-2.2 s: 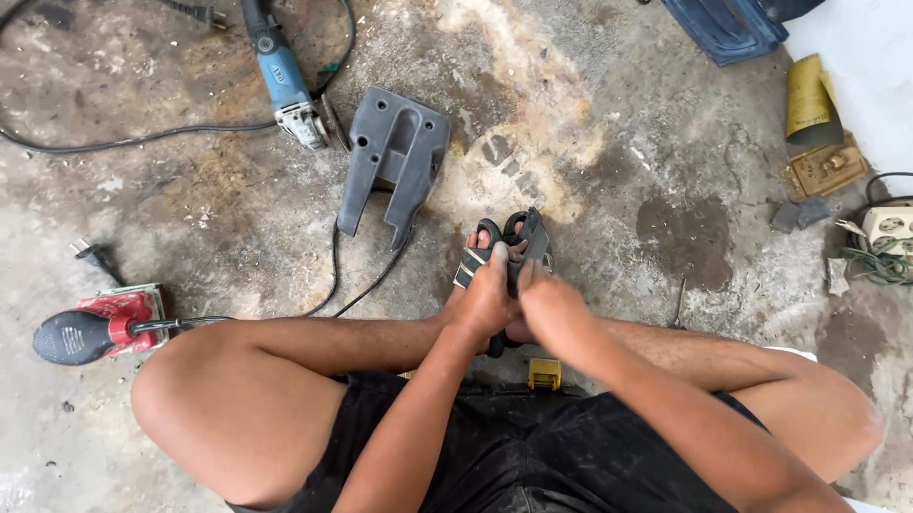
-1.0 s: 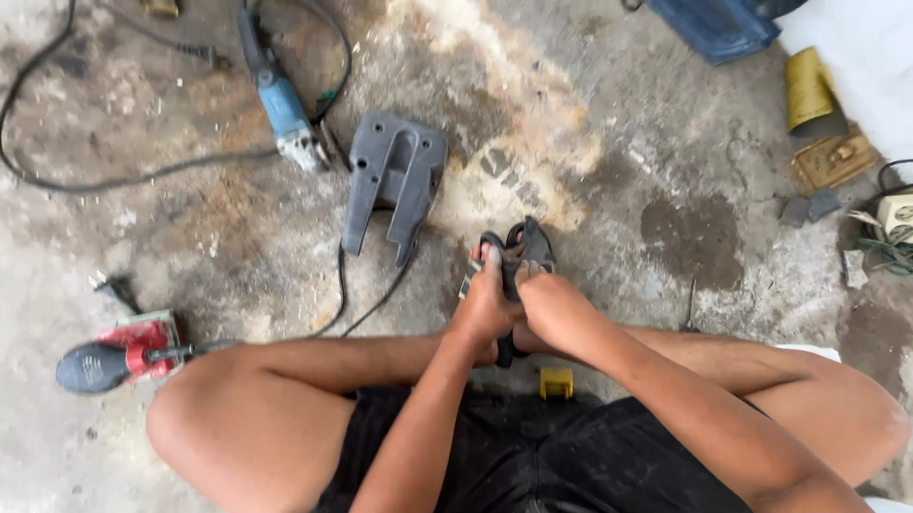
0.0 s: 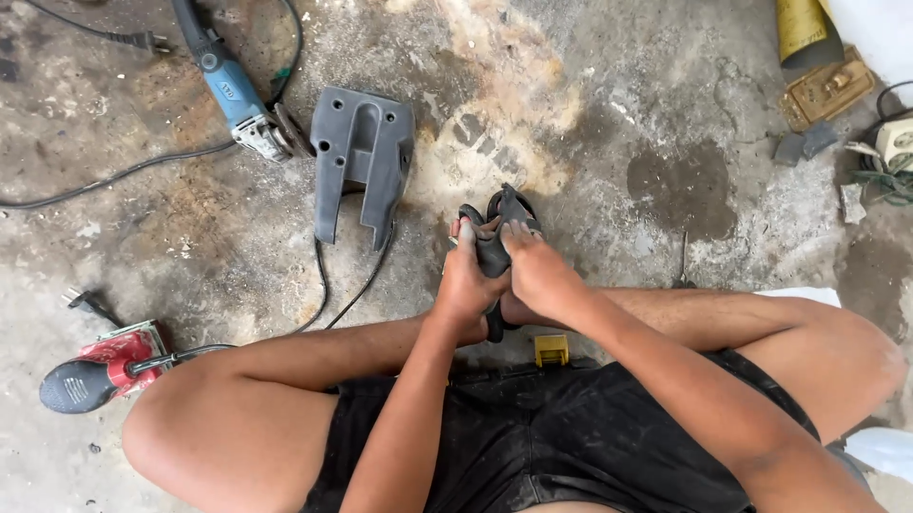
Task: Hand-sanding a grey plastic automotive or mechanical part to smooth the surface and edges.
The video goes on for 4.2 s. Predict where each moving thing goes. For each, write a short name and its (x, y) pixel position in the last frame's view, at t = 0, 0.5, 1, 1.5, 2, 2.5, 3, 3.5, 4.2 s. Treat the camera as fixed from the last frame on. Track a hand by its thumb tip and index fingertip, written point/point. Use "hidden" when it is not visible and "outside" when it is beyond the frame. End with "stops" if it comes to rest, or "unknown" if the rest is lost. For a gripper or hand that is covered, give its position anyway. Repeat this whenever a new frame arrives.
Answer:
curved grey plastic cover: (496, 242) (501, 247) (503, 248) (505, 246) (502, 247) (495, 247) (526, 263) (564, 306) (497, 302)
small grey sandpaper piece: (516, 221) (521, 223) (518, 215) (515, 207) (520, 207) (588, 242) (613, 251) (646, 285) (545, 266)
left hand: (520, 270)/(481, 225) (523, 276)/(482, 228) (527, 276)/(499, 237) (526, 282)/(496, 245) (521, 279)/(492, 239) (506, 280)/(480, 232) (523, 280)/(497, 234) (535, 356)/(505, 302) (516, 310)/(487, 266)
right hand: (519, 263)/(506, 230) (520, 269)/(502, 237) (522, 254)/(509, 234) (521, 222)/(508, 208) (520, 215)/(508, 201) (617, 234)/(598, 213) (628, 239)/(610, 226) (661, 283)/(659, 257) (539, 267)/(530, 253)

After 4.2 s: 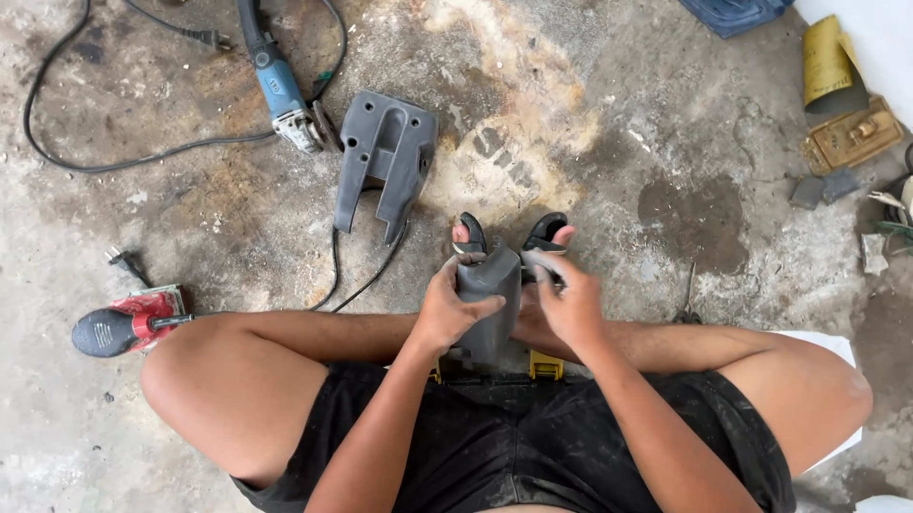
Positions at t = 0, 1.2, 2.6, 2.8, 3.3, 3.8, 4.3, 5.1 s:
curved grey plastic cover: (491, 296) (475, 286) (481, 287) (480, 286) (486, 290) (488, 290) (496, 314) (495, 323)
small grey sandpaper piece: (539, 266) (496, 256) (503, 253) (492, 262) (509, 262) (506, 274) (519, 293) (538, 298)
left hand: (506, 305)/(485, 262) (496, 307)/(464, 253) (506, 296)/(476, 237) (507, 300)/(479, 242) (508, 299)/(481, 240) (505, 317)/(488, 250) (506, 346)/(500, 270) (488, 350)/(489, 274)
right hand: (533, 267)/(527, 253) (496, 293)/(476, 259) (507, 265)/(487, 244) (501, 273)/(479, 253) (506, 267)/(497, 252) (498, 275)/(487, 263) (505, 298)/(500, 281) (518, 315)/(519, 298)

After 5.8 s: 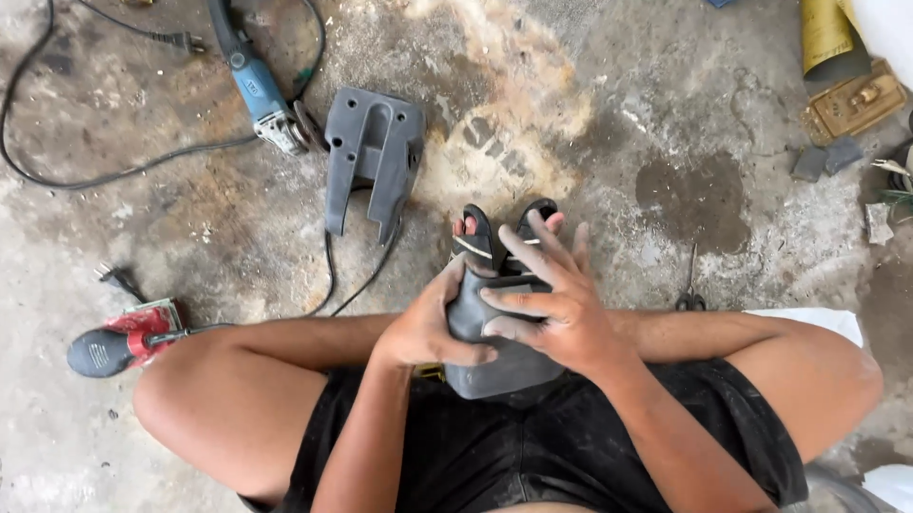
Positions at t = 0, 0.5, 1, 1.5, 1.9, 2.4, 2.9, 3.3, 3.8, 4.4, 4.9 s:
curved grey plastic cover: (494, 331) (475, 331) (487, 339) (491, 338) (487, 338) (482, 317) (479, 308) (498, 317) (502, 329) (493, 279) (503, 274)
small grey sandpaper piece: (499, 312) (539, 301) (526, 319) (530, 317) (503, 321) (510, 306) (517, 298) (571, 262) (602, 273) (575, 251) (531, 247)
left hand: (502, 359)/(499, 278) (455, 360)/(453, 279) (476, 373)/(482, 285) (488, 366)/(495, 288) (499, 369)/(504, 290) (505, 357)/(498, 282) (511, 342)/(492, 262) (478, 365)/(466, 268) (461, 382)/(452, 288) (516, 306)/(490, 249) (541, 293)/(505, 223)
right hand: (486, 322)/(481, 299) (524, 318)/(520, 294) (512, 334)/(507, 307) (512, 332)/(508, 306) (487, 333)/(484, 306) (495, 322)/(490, 298) (501, 311)/(495, 286) (564, 266)/(550, 233) (595, 289)/(610, 240) (565, 253)/(556, 237) (537, 267)/(522, 241)

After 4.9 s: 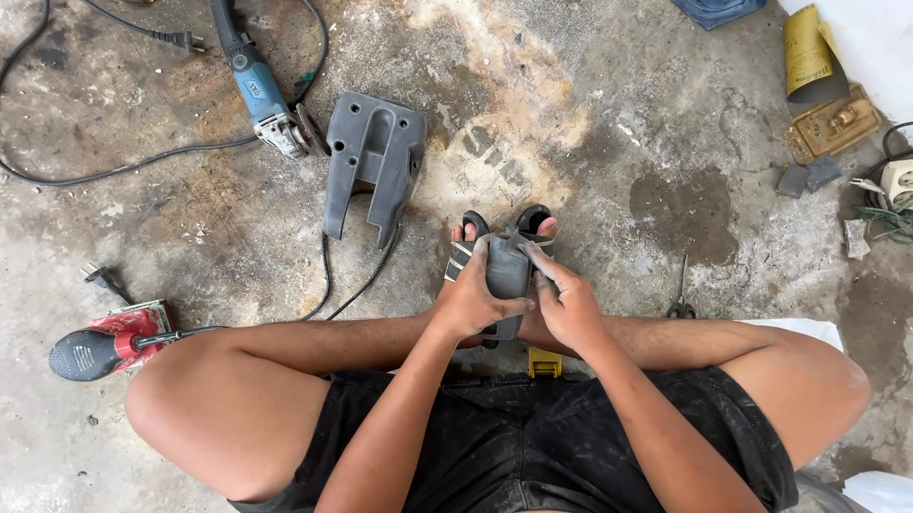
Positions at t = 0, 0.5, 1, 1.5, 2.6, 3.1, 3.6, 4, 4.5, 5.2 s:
small grey sandpaper piece: (534, 254) (527, 254) (564, 270) (507, 274) (507, 269) (516, 266) (515, 262) (545, 260) (520, 268) (514, 277)
left hand: (544, 299)/(509, 229) (546, 303)/(504, 239) (545, 318)/(508, 241) (520, 312)/(495, 253) (519, 305)/(491, 241) (513, 308)/(490, 240) (525, 314)/(497, 244) (522, 316)/(491, 243) (523, 315)/(488, 246) (547, 310)/(501, 251)
right hand: (540, 274)/(525, 247) (551, 301)/(521, 261) (573, 288)/(541, 253) (526, 297)/(496, 283) (528, 294)/(498, 284) (536, 289)/(509, 276) (536, 285)/(509, 273) (564, 277)/(541, 261) (538, 284)/(516, 273) (539, 293)/(513, 285)

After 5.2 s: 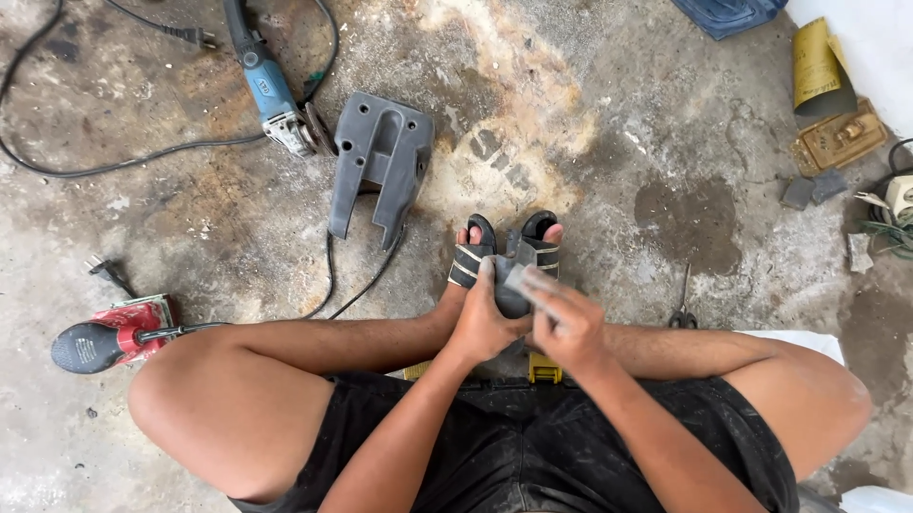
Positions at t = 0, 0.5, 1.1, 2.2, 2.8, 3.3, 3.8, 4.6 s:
curved grey plastic cover: (511, 282) (510, 276) (538, 265) (532, 259) (545, 266) (547, 270) (544, 269) (537, 270)
small grey sandpaper piece: (519, 281) (512, 285) (592, 283) (534, 376) (546, 363) (548, 360) (564, 356) (611, 293)
left hand: (551, 315)/(506, 254) (542, 311)/(496, 252) (545, 333)/(523, 261) (535, 322)/(516, 255) (538, 335)/(527, 269) (539, 344)/(529, 270) (533, 340)/(523, 272) (540, 335)/(526, 257)
right hand: (543, 297)/(518, 289) (533, 306)/(509, 303) (603, 278)/(603, 266) (540, 362)/(495, 324) (554, 345)/(515, 310) (569, 344)/(530, 305) (583, 336)/(543, 311) (625, 289)/(618, 278)

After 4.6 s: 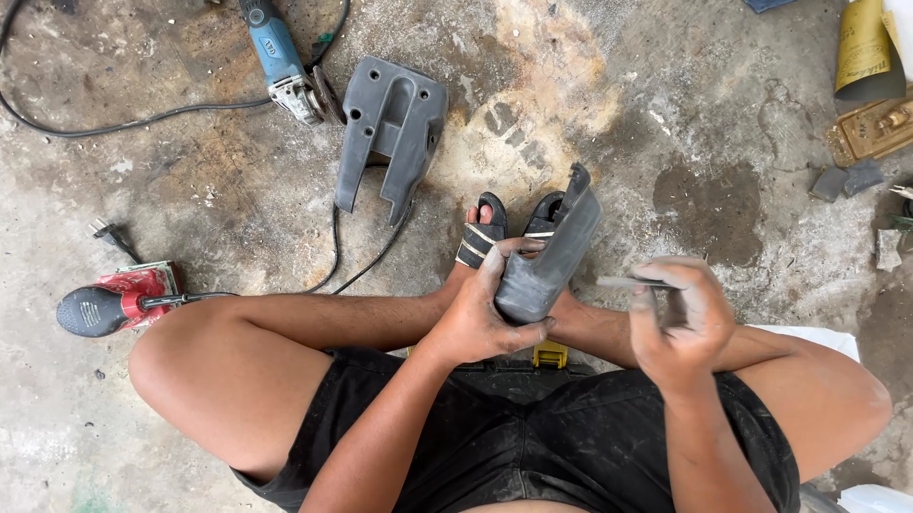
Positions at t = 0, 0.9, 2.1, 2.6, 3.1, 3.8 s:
curved grey plastic cover: (551, 256) (521, 252) stops
small grey sandpaper piece: (628, 284) (541, 255) (532, 257) (526, 261) (526, 257) (543, 243)
left hand: (550, 324)/(540, 242) (539, 303)/(526, 231) (537, 296)/(518, 224) (536, 301)/(523, 227) (545, 293)/(526, 219) (546, 290)/(522, 219)
right hand: (644, 280)/(637, 268) (554, 272)/(530, 261) (551, 272)/(525, 262) (546, 271)/(523, 261) (538, 274)/(521, 263) (556, 257)/(531, 253)

